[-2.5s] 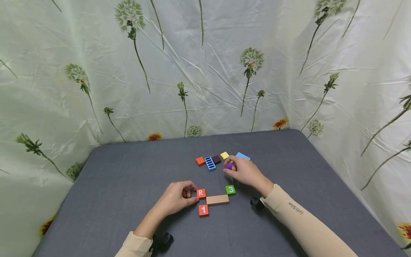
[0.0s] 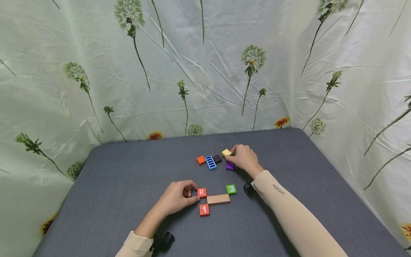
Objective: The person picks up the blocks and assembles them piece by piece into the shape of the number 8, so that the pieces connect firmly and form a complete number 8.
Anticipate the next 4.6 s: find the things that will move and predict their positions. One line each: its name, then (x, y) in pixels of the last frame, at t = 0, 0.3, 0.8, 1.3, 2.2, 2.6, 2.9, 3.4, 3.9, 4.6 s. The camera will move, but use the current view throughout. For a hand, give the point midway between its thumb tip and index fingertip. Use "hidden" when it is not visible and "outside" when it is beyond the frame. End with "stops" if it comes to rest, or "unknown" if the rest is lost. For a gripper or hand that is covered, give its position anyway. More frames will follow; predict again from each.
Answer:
yellow square block: (227, 153) (227, 153) (230, 156) (234, 161) (247, 184) (247, 195) (245, 202) (241, 207) (238, 206) (236, 205)
right hand: (228, 156) (228, 156) (231, 160) (237, 164) (250, 186) (250, 198) (248, 204) (244, 209) (240, 209) (238, 207)

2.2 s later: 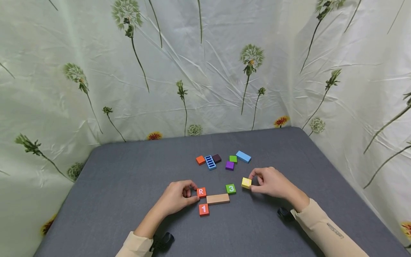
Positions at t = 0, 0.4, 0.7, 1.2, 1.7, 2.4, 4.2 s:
yellow square block: (247, 183) (247, 194) (245, 201) (241, 206) (237, 206) stops
right hand: (250, 185) (250, 197) (248, 203) (243, 208) (240, 208) stops

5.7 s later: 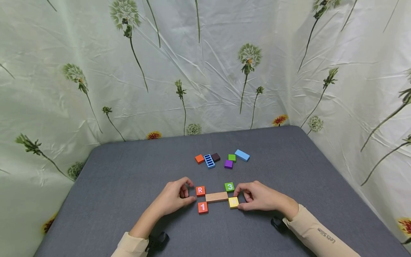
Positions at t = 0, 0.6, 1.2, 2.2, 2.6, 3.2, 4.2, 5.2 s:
purple square block: (229, 164) (229, 164) (229, 164) (229, 164) (228, 164) (229, 167) (230, 167) (229, 188)
left hand: (193, 195) (196, 211) stops
right hand: (235, 204) (236, 201) (238, 177) (230, 166) (230, 165) (230, 169) (232, 169) (231, 192)

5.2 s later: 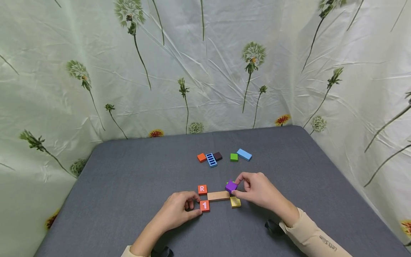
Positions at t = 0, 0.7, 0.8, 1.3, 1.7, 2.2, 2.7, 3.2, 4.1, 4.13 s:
purple square block: (231, 187) (223, 214) (221, 215) (215, 221) (213, 223) (211, 221) (210, 218) stops
right hand: (233, 191) (224, 218) (222, 221) (215, 226) (214, 228) (212, 227) (211, 225) (211, 224) (213, 221) (213, 220)

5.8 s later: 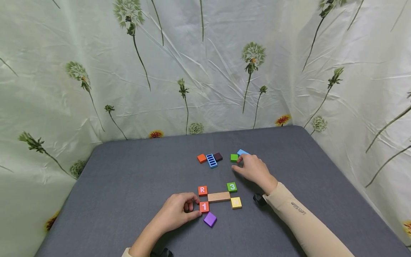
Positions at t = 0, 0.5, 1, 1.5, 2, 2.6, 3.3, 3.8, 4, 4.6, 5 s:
plain green square block: (234, 158) (233, 156) (232, 155) (232, 154) (232, 154) (231, 154) (232, 156) (233, 163) (234, 166) stops
right hand: (234, 167) (232, 165) (230, 165) (228, 164) (232, 162) (231, 156) (230, 158) (231, 165) (232, 168) (235, 170) (237, 171)

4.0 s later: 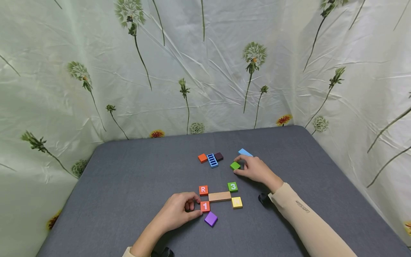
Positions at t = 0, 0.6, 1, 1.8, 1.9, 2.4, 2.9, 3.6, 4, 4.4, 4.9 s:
plain green square block: (235, 166) (236, 167) (237, 167) (240, 173) (240, 174) (239, 186) (237, 202) (235, 218) (234, 218) (234, 215) (234, 214)
right hand: (233, 167) (236, 170) (238, 171) (242, 177) (242, 179) (241, 192) (239, 207) (236, 226) (235, 226) (235, 223) (235, 222)

